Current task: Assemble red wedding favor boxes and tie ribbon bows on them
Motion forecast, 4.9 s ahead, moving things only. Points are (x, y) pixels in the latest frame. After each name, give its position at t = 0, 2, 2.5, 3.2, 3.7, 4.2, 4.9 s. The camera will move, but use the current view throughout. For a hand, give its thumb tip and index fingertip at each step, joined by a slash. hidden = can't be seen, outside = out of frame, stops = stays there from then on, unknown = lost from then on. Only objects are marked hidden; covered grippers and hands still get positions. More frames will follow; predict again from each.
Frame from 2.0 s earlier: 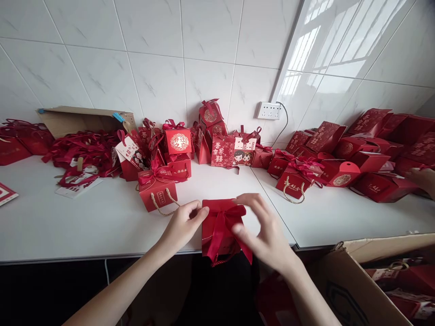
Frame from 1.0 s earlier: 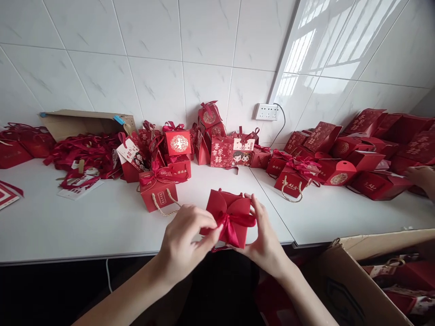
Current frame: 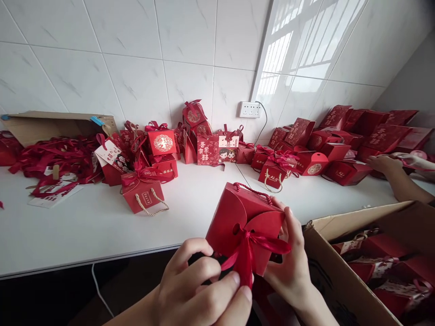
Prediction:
red favor box with bow and gold rope handles: (143, 192) (143, 192) (143, 192) (143, 192) (183, 212) (200, 189) (198, 179)
left hand: (233, 279)/(253, 294) (314, 258)/(337, 240) (318, 268)/(337, 241) (150, 172)/(149, 166) (178, 196)/(184, 182) (189, 160)/(189, 162) (189, 163)/(186, 169)

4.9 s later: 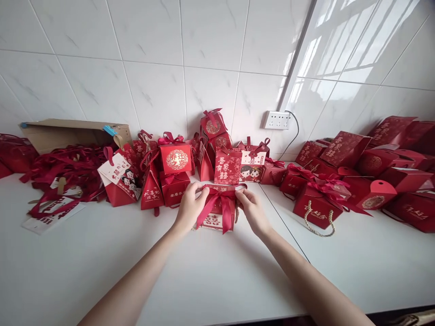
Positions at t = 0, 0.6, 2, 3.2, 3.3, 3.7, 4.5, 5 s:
red favor box with bow and gold rope handles: (219, 209) (222, 214) (223, 205) (225, 196) stops
left hand: (208, 187)/(204, 194) (200, 183)/(196, 192) (207, 187)/(205, 196) (219, 204)/(211, 177) (218, 204)/(211, 176) (212, 196)/(210, 177) (208, 191)/(204, 201) (208, 190)/(205, 201)
right hand: (234, 189)/(235, 199) (245, 181)/(247, 195) (237, 187)/(238, 195) (227, 220)/(236, 175) (226, 219)/(238, 174) (227, 215)/(239, 174) (232, 194)/(229, 195) (237, 190)/(244, 199)

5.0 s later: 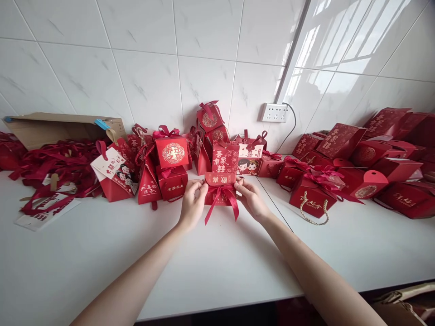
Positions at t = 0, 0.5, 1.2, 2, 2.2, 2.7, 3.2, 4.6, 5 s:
left hand: (205, 185)/(203, 195) (204, 185)/(202, 195) (206, 187)/(202, 197) (207, 188)/(201, 198) (208, 188)/(201, 199) (207, 188)/(201, 199) (207, 188)/(201, 198) (214, 191)/(204, 186) (216, 190)/(210, 193)
right hand: (235, 184)/(241, 193) (234, 185)/(241, 193) (234, 185)/(240, 194) (234, 186)/(241, 195) (234, 186)/(241, 195) (234, 185)/(241, 194) (234, 186)/(241, 194) (220, 208)/(234, 170) (222, 200)/(237, 169)

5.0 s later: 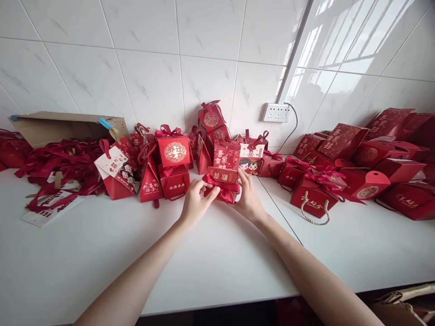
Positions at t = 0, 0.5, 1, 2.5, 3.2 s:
red favor box with bow and gold rope handles: (223, 186) (225, 183) (233, 178) (233, 189) (235, 189)
left hand: (217, 188)/(212, 192) (216, 189)/(214, 198) (201, 184)/(203, 190) (221, 185)/(217, 192) (225, 190)/(220, 186)
right hand: (223, 199)/(238, 168) (227, 197)/(240, 167) (230, 193)/(248, 164) (244, 187)/(252, 196) (247, 189)/(254, 192)

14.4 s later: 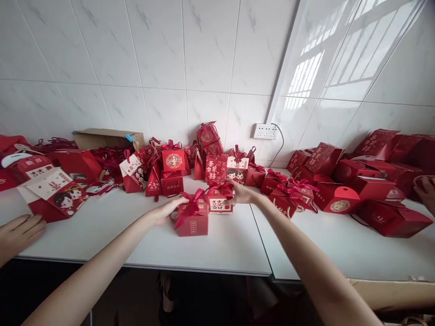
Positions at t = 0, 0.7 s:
red favor box with bow and gold rope handles: (220, 199) (248, 191)
red favor box with bow and white label: (192, 216) (229, 221)
left hand: (192, 199)/(190, 202) (222, 196)/(221, 202)
right hand: (224, 207)/(224, 177) (231, 209)/(239, 212)

